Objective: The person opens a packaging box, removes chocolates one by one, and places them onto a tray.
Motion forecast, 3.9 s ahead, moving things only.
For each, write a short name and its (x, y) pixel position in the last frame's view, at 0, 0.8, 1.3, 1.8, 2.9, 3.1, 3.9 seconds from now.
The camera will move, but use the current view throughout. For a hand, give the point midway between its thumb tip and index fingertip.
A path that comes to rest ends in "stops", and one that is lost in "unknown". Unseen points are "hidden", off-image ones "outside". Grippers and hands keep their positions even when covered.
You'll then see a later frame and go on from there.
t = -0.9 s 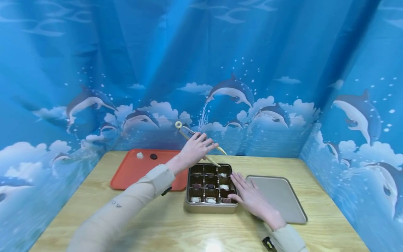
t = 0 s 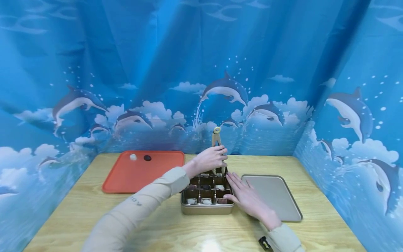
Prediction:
cream-tipped metal tongs: (218, 151) (204, 148) (189, 146) (153, 140) (141, 146) (140, 148) (137, 151)
white chocolate: (218, 174) (219, 170) (212, 164) (181, 154) (163, 156) stops
left hand: (222, 163) (214, 156) (202, 155) (168, 145) (153, 148) (152, 149) (156, 153)

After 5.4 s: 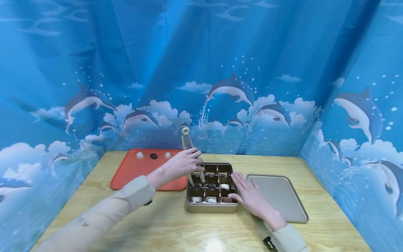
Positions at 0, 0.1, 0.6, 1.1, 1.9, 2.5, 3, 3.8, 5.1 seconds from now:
cream-tipped metal tongs: (191, 157) (194, 157) (197, 161) (192, 160) (164, 154) (150, 148) (156, 142) (160, 144) (171, 160)
brown heart-shaped chocolate: (197, 185) (197, 185) (197, 185) (197, 185) (194, 173) (182, 157) (180, 152) (181, 155) hidden
left hand: (197, 167) (198, 169) (199, 173) (198, 170) (180, 166) (167, 152) (168, 146) (172, 149) (188, 163)

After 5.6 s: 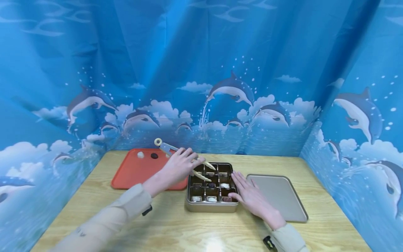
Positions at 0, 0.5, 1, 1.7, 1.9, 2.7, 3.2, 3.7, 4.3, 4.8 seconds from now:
cream-tipped metal tongs: (184, 157) (198, 160) (207, 163) (201, 163) (197, 161) (170, 160) (179, 160) (198, 159) (205, 160) (202, 160)
left hand: (199, 167) (208, 169) (209, 173) (208, 172) (206, 169) (186, 166) (194, 169) (206, 168) (209, 172) (210, 169)

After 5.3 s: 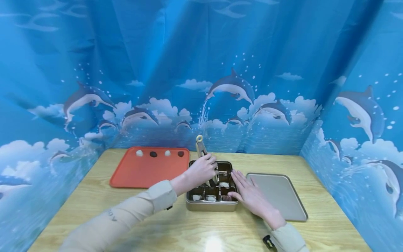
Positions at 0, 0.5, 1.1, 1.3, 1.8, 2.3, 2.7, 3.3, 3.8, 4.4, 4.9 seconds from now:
cream-tipped metal tongs: (207, 162) (198, 158) (146, 153) (127, 156) (106, 166) (108, 169) (105, 168) (108, 167) (101, 170) (113, 161) (151, 153)
dark chocolate: (212, 183) (214, 180) (177, 161) (162, 160) (140, 159) (140, 162) (139, 161) (141, 157) (136, 160) stops
left hand: (211, 173) (207, 166) (164, 159) (147, 159) (125, 161) (124, 165) (121, 163) (123, 163) (118, 169) (128, 154) (170, 150)

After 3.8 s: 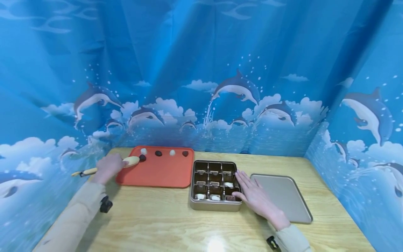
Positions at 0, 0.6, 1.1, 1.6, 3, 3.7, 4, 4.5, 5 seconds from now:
cream-tipped metal tongs: (108, 167) (120, 159) (157, 152) (193, 153) (226, 164) (208, 159) (204, 158) (186, 152) (140, 150)
white oval chocolate: (229, 185) (229, 185) (229, 185) (229, 185) (230, 184) (230, 179) (230, 176) (216, 163) (173, 157)
left hand: (124, 167) (134, 153) (175, 150) (208, 160) (228, 173) (219, 167) (217, 167) (200, 157) (157, 153)

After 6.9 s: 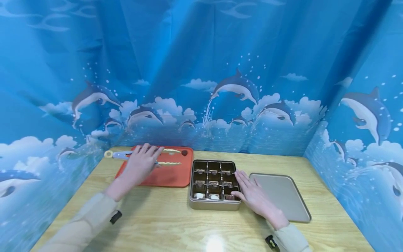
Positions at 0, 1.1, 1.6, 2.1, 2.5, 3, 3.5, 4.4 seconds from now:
cream-tipped metal tongs: (143, 156) (186, 166) (195, 169) (197, 173) (192, 172) (189, 172) (168, 166) (137, 153)
white chocolate: (200, 196) (200, 196) (200, 196) (200, 196) (201, 195) (201, 192) (200, 182) (172, 159)
left hand: (161, 157) (194, 174) (199, 180) (197, 185) (197, 181) (195, 178) (183, 172) (155, 155)

